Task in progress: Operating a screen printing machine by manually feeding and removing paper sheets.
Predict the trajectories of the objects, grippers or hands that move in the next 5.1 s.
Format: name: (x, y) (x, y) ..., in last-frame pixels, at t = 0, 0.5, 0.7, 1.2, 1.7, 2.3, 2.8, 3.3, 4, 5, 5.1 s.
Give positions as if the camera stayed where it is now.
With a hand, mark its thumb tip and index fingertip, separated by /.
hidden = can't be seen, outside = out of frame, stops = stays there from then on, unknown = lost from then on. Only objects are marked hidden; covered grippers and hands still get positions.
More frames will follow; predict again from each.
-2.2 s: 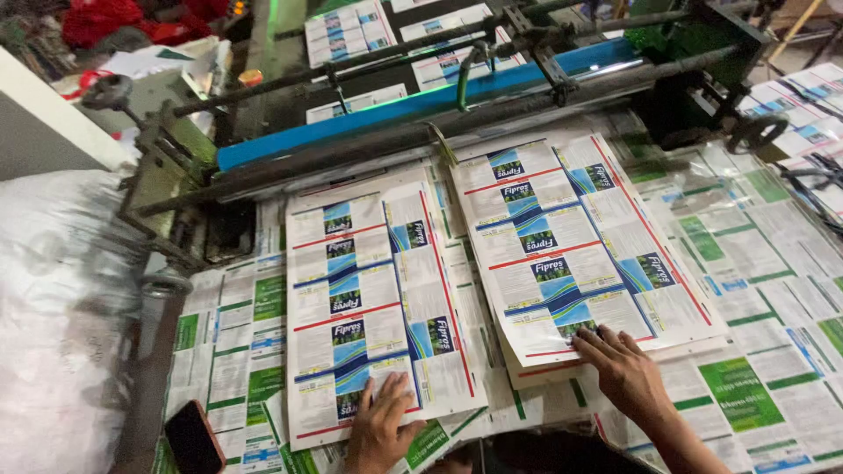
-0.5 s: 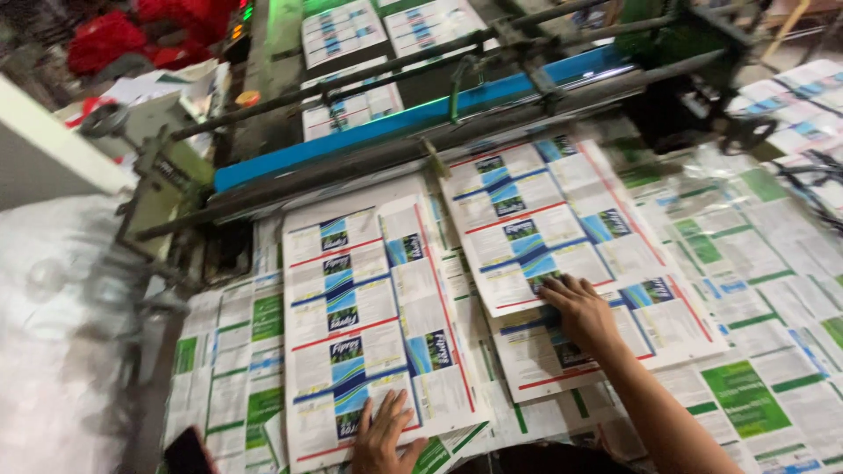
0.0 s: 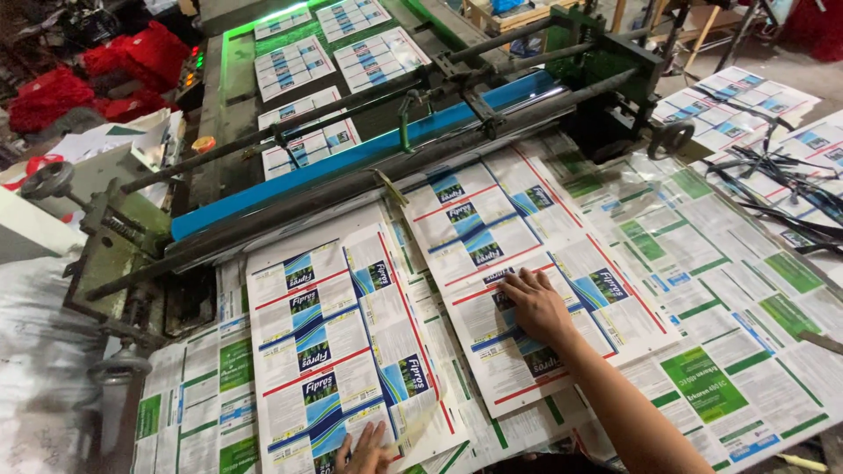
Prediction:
printed Fipros sheet: (481, 211) (397, 106) stops
printed Fipros sheet: (345, 349) (340, 338) (348, 346) (333, 331) (343, 301) (301, 143) stops
printed Fipros sheet: (553, 329) (553, 329) (553, 329) (553, 329) (553, 329) (553, 329) (553, 329) (526, 271) (517, 268) (515, 253) (512, 247)
left hand: (391, 455)/(387, 436) (370, 463)/(373, 446) (375, 468)/(383, 440) (376, 414)/(382, 395) (372, 372)/(380, 353) (404, 447)/(397, 419) (399, 448)/(402, 422) (401, 446)/(403, 424) (405, 453)/(401, 429) (416, 469)/(403, 429) (412, 457)/(407, 428)
right hand: (522, 304)/(500, 281) (523, 302)/(505, 281) (518, 309)/(504, 288) (516, 306)/(501, 289) (517, 304)/(504, 287) (514, 312)/(501, 296) (554, 411)/(525, 353) (550, 384)/(530, 370) (548, 368)/(544, 361) (536, 349)/(517, 325) (535, 336)/(515, 320)

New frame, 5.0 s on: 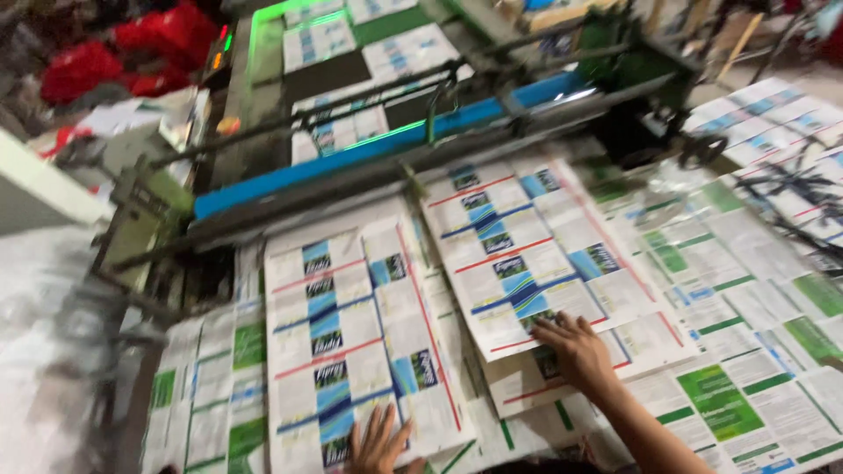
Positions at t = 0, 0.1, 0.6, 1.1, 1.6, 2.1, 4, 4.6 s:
printed Fipros sheet: (540, 250) (539, 245) (536, 227) (449, 95) stops
printed Fipros sheet: (356, 342) (356, 342) (356, 342) (358, 340) (349, 329) (350, 305) (345, 134) (345, 134)
printed Fipros sheet: (606, 362) (606, 362) (606, 362) (606, 362) (606, 362) (606, 362) (572, 250) (560, 268)
left hand: (420, 455)/(410, 415) (417, 443)/(414, 414) (423, 427)/(422, 408) (384, 414)/(386, 413) (396, 428)/(409, 408) (379, 386)/(392, 362) (402, 440)/(396, 420) (414, 465)/(401, 429)
right hand: (550, 349)/(533, 324) (550, 336)/(531, 318) (540, 312)/(523, 292) (531, 312)/(515, 292) (529, 304)/(515, 291) (530, 312)/(514, 290) (593, 338)/(576, 321) (580, 381)/(551, 352)

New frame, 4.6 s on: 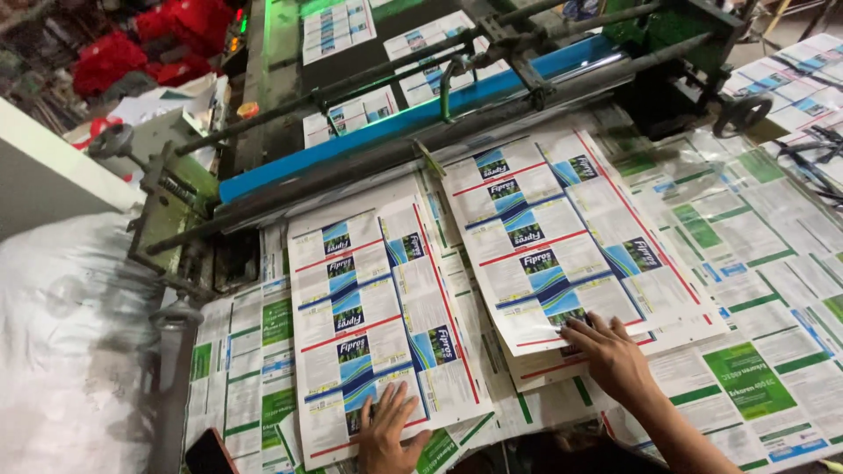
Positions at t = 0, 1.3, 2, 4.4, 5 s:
printed Fipros sheet: (566, 237) (552, 186) (447, 56) stops
printed Fipros sheet: (382, 323) hidden (367, 298) (348, 110) (348, 110)
printed Fipros sheet: (580, 362) (580, 362) (580, 362) (569, 240) (559, 248)
right hand: (590, 351)/(562, 323) (555, 291)/(535, 264) (542, 286)/(535, 266) (586, 332)/(585, 333) (601, 369)/(575, 353)

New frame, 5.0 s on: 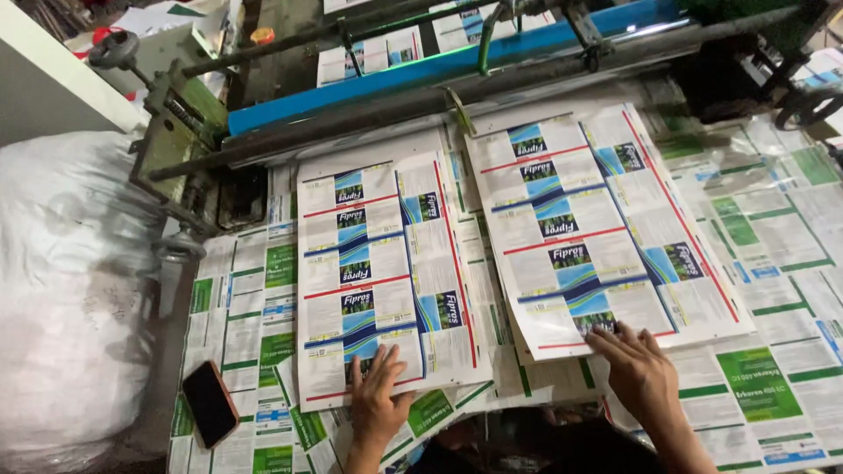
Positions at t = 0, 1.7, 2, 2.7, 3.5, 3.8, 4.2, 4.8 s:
printed Fipros sheet: (593, 226) (583, 176) (493, 14) stops
printed Fipros sheet: (385, 274) (385, 274) (385, 274) (380, 270) (381, 225) (390, 215) (345, 55) (345, 55)
right hand: (617, 355)/(592, 335) (597, 284)/(575, 255) (599, 281)/(580, 252) (578, 279)/(564, 252) (582, 273)/(568, 247) (576, 272)/(566, 248) (607, 330)/(595, 307) (612, 320)/(607, 317)

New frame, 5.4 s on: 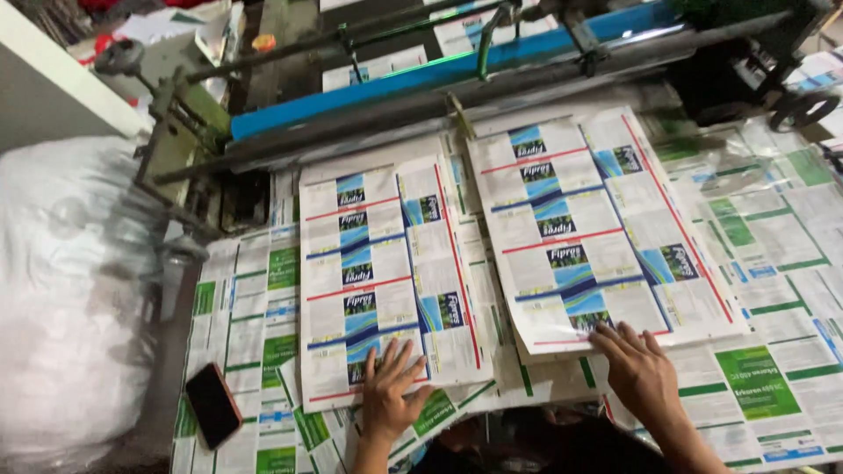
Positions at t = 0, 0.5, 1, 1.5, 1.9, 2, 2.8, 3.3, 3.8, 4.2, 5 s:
printed Fipros sheet: (595, 226) (588, 206) (579, 186) (564, 180) (358, 72) stops
printed Fipros sheet: (389, 276) (389, 276) (389, 276) (380, 285) (369, 285) (373, 283) (352, 244) (328, 246) (271, 70) stops
printed Fipros sheet: hidden (601, 359) (601, 359) (601, 359) (601, 359) (601, 359) (601, 359) (601, 359) (601, 359) (601, 359) (561, 245)
left hand: (433, 383)/(422, 358) (430, 386)/(420, 362) (431, 387)/(421, 364) (411, 359)/(407, 364) (404, 376)/(413, 371) (406, 370)/(414, 366) (398, 294)/(406, 292) (415, 317)/(414, 309) (428, 400)/(415, 366) (430, 398)/(418, 366) (431, 383)/(418, 367)
right hand: (620, 357)/(596, 334) (602, 317)/(580, 295) (583, 275)/(564, 253) (583, 268)/(566, 241) (578, 265)/(567, 243) (577, 263)/(567, 243) (574, 264)/(565, 243) (572, 264)/(565, 246) (586, 335)/(580, 297) (599, 357)/(587, 311) (626, 343)/(603, 323)

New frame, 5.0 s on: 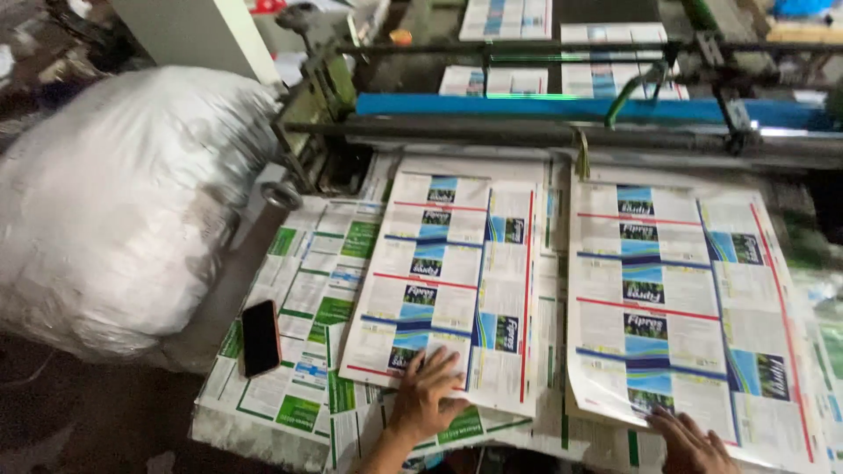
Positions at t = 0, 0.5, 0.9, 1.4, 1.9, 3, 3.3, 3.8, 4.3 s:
printed Fipros sheet: (685, 309) (672, 280) (649, 245) (641, 224) (663, 76) stops
printed Fipros sheet: (450, 283) (450, 283) (450, 283) (450, 283) (442, 267) (474, 236) (475, 231) (499, 190) (499, 190)
printed Fipros sheet: hidden (694, 345) (694, 345) (694, 345) (694, 345) (694, 345) (694, 345) (694, 345) (701, 316)
left hand: (471, 402)/(460, 382) (469, 405)/(459, 382) (468, 400)/(458, 379) (467, 402)/(457, 382) (457, 349)/(456, 350) (470, 302)/(478, 298) (477, 338)/(475, 323) (465, 412)/(460, 373) (460, 398)/(455, 384)
right hand: (680, 444)/(660, 414) (667, 410)/(646, 381) (657, 362)/(636, 333) (643, 337)/(633, 306) (649, 322)/(637, 298) (650, 341)/(643, 315) (642, 342)/(642, 319) (646, 450)/(656, 403) (670, 425)/(649, 406)

